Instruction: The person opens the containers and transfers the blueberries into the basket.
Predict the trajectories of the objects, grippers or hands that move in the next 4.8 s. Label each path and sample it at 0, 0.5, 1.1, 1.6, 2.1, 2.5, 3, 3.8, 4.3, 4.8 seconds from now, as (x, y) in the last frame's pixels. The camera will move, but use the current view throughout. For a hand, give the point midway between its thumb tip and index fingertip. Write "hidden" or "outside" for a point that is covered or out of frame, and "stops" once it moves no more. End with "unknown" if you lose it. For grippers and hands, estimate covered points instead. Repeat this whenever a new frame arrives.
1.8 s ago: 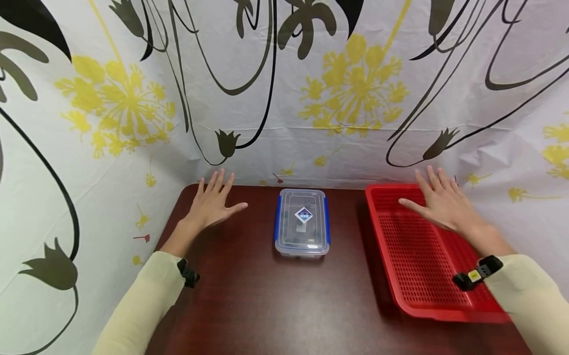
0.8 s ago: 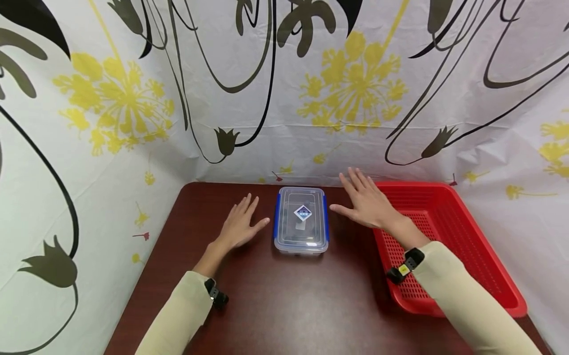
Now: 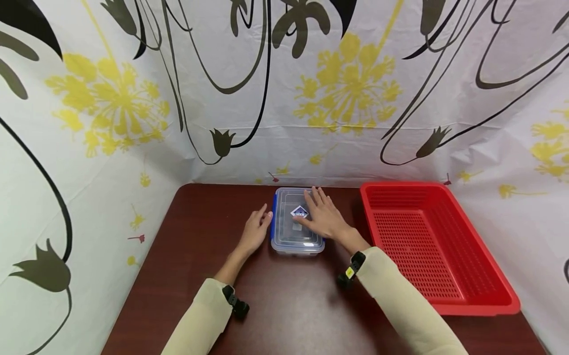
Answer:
left hand: (274, 208) (278, 209) (278, 208) (278, 207) (273, 213) (273, 212) (290, 206) (311, 221) stops
right hand: (306, 204) (302, 207) (302, 207) (303, 206) (303, 207) (303, 207) (316, 206) (328, 210) stops

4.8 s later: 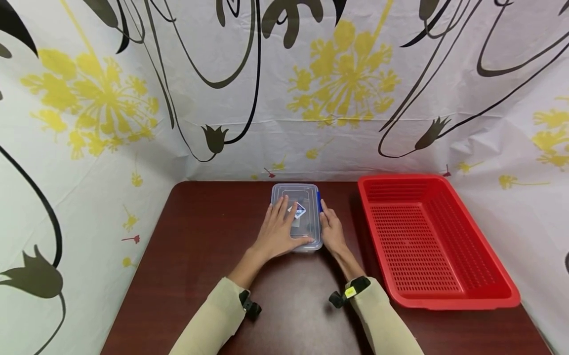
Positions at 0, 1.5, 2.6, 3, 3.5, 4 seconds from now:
clear plastic lid with diamond label: (295, 215) (295, 215) (294, 214) (294, 211) (277, 204) (240, 202)
left hand: (309, 220) (296, 216) (287, 228) (286, 227) (268, 221) (232, 218)
right hand: (327, 207) (322, 213) (311, 229) (311, 226) (294, 221) (256, 216)

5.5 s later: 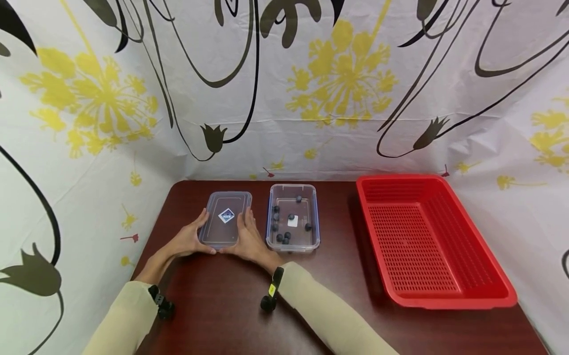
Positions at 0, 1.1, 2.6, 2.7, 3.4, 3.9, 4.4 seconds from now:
blueberry: (291, 216) (291, 216) (291, 216) (291, 216) (291, 217) (291, 215) (309, 199)
left hand: (216, 232) (218, 221) (277, 221) (279, 223) stops
right hand: (236, 231) (238, 215) (297, 215) (297, 216) (296, 218) (296, 215) (315, 201)

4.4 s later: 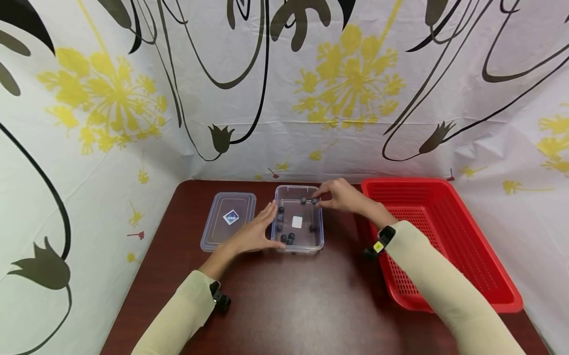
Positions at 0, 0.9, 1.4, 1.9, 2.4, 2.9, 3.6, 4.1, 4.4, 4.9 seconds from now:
blueberry: (315, 200) (398, 210) (397, 215) stops
blueberry: (291, 236) (291, 236) (291, 236) (291, 236) (291, 236) (291, 236) (290, 236) (302, 220) (326, 208) (384, 201)
right hand: (320, 202) (402, 211) (401, 216) (387, 199) (331, 204) (299, 222) (296, 237) (308, 221) (331, 209) (388, 204)

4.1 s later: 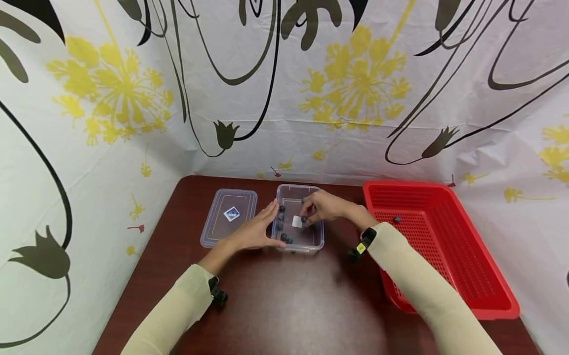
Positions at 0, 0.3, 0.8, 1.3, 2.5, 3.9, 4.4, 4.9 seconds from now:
blueberry: (304, 219) (328, 208) (386, 203) (407, 221) (406, 229) stops
blueberry: (289, 241) (289, 241) (289, 241) (289, 241) (289, 241) (290, 238) (295, 232) (324, 209)
right hand: (310, 220) (334, 210) (390, 207) (414, 223) (354, 204) (296, 239) (298, 232) (330, 212)

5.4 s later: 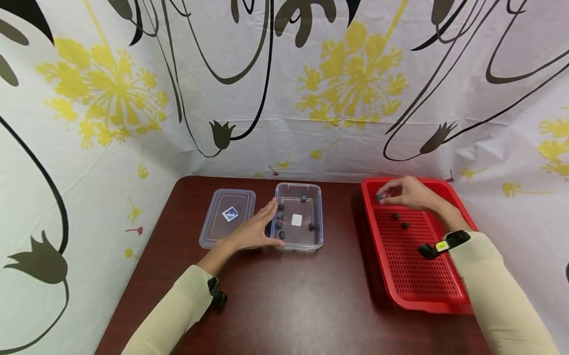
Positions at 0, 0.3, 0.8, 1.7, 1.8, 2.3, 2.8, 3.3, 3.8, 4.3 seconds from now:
blueberry: (380, 197) (403, 206) (408, 215) stops
blueberry: hidden hidden hidden hidden hidden hidden hidden hidden (291, 239) (301, 230)
right hand: (384, 201) (409, 208) (413, 217) (385, 198) (374, 198) (324, 212) (302, 236) (300, 243) (300, 244) (307, 230)

